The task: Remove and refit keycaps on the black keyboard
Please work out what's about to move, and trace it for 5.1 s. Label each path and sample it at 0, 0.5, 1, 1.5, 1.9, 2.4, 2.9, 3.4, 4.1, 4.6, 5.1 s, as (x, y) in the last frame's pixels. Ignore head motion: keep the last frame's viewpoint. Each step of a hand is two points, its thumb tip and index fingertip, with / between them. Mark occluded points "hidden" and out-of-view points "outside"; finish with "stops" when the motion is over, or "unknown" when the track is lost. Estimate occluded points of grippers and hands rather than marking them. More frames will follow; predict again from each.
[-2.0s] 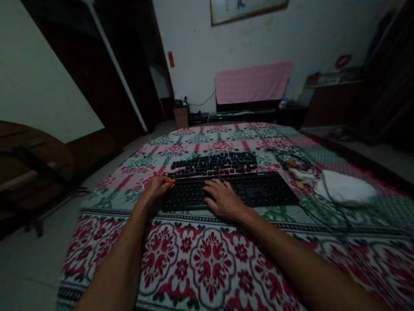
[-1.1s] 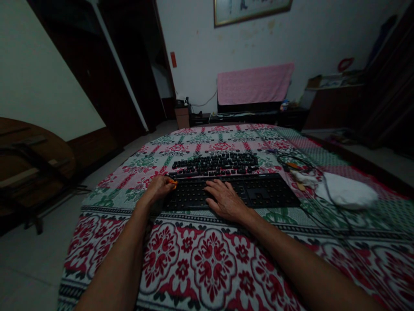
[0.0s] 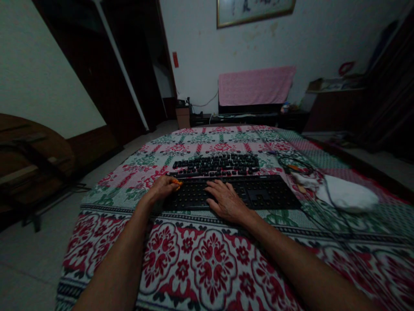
small orange cleaning wad: (177, 183) (178, 181) (177, 178) (183, 183) (186, 183) (184, 183) (182, 184) (180, 185) (169, 180) (173, 184) (175, 184)
left hand: (178, 185)/(179, 187) (178, 183)/(179, 183) (178, 181)/(180, 181) (182, 186)/(183, 187) (186, 185)/(188, 184) (182, 184)/(185, 182) (177, 186)/(183, 183) (181, 186)/(183, 184) (169, 182)/(172, 178) (172, 187)/(175, 185) (173, 188)/(177, 186)

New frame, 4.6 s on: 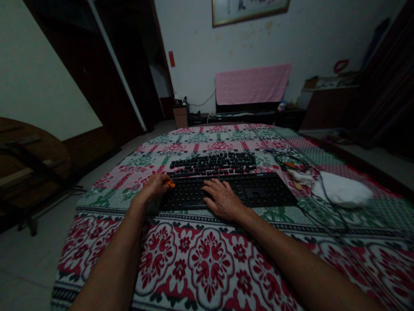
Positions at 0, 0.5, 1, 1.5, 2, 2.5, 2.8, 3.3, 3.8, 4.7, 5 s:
small orange cleaning wad: (170, 184) (172, 184) (176, 187) (173, 188) (171, 188) (172, 187) (175, 191) (179, 192) (173, 195) (166, 200) (169, 200)
left hand: (169, 187)/(172, 184) (170, 188)/(173, 186) (176, 189)/(179, 188) (172, 190)/(174, 190) (172, 191)/(174, 190) (169, 190)/(171, 187) (172, 193)/(175, 190) (177, 195)/(180, 193) (171, 196)/(174, 195) (163, 203)/(165, 204) (168, 202)/(169, 202)

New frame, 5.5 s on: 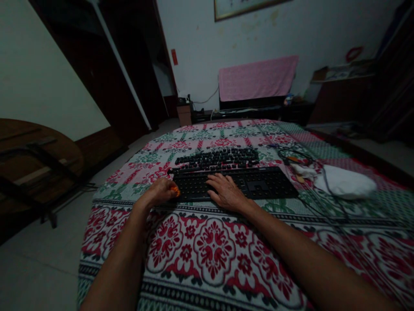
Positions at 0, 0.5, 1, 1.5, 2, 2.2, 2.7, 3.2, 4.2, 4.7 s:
small orange cleaning wad: (175, 190) (182, 189) (186, 190) (184, 182) (201, 171) (205, 170) (215, 176) (216, 171) (206, 175) (201, 173)
left hand: (174, 194)/(176, 194) (181, 192)/(181, 192) (181, 193)/(184, 193) (183, 186)/(185, 186) (202, 173)/(204, 171) (207, 171)/(208, 170) (213, 179)/(219, 181) (214, 185)/(218, 179) (181, 177)/(185, 175) unknown
right hand: (210, 192)/(206, 183) (210, 192)/(206, 183) (211, 191)/(206, 183) (210, 191)/(206, 183) (210, 184)/(206, 177) (210, 176)/(206, 173) (215, 170)/(215, 175) (215, 173)/(218, 171) (206, 176)/(203, 173) (184, 173)/(183, 175)

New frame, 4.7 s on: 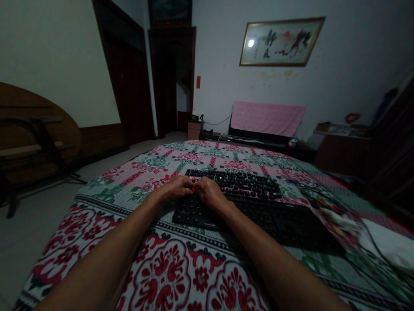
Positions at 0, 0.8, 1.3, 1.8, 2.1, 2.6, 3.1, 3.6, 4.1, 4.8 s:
small orange cleaning wad: (219, 194) (211, 188) (201, 193) (202, 193) (207, 198) (210, 195) (216, 197) (195, 202) (198, 203) (202, 204)
right hand: (197, 188)/(195, 191) (213, 189)/(211, 190) (205, 195)/(200, 194) (204, 195)/(202, 198) (213, 199)/(208, 202) (213, 196)/(208, 196) (217, 199)/(213, 200) (199, 202)/(196, 204) (195, 201)/(193, 202) (207, 206)/(202, 207)

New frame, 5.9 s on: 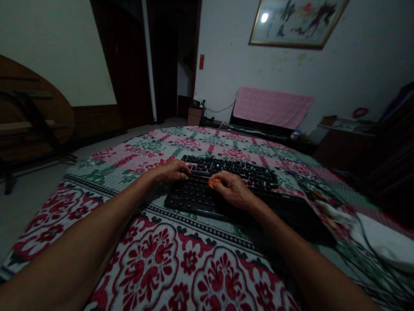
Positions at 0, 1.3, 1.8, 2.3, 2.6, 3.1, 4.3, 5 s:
small orange cleaning wad: (213, 182) (199, 194) (194, 199) (190, 200) (188, 203) (199, 204) (216, 195) (211, 197)
right hand: (214, 184)/(208, 185) (202, 195)/(199, 197) (198, 201)/(194, 200) (194, 201)/(190, 200) (193, 202)/(188, 204) (203, 204)/(199, 208) (216, 200)/(210, 200) (213, 198)/(209, 201)

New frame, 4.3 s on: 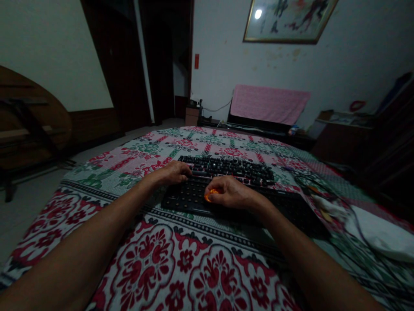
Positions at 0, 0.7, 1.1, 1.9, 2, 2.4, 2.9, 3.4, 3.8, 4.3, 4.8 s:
small orange cleaning wad: (211, 194) (206, 196) (204, 191) (208, 182) (205, 185) (213, 176) (210, 180) (210, 184) (214, 183) (214, 186) (214, 189)
right hand: (211, 199)/(206, 200) (208, 197)/(205, 200) (206, 193)/(203, 193) (209, 184)/(207, 184) (208, 185)/(207, 186) (215, 177)/(211, 177) (212, 180)/(210, 181) (212, 185)/(209, 185) (215, 184)/(213, 184) (215, 188)/(213, 189) (214, 190)/(211, 191)

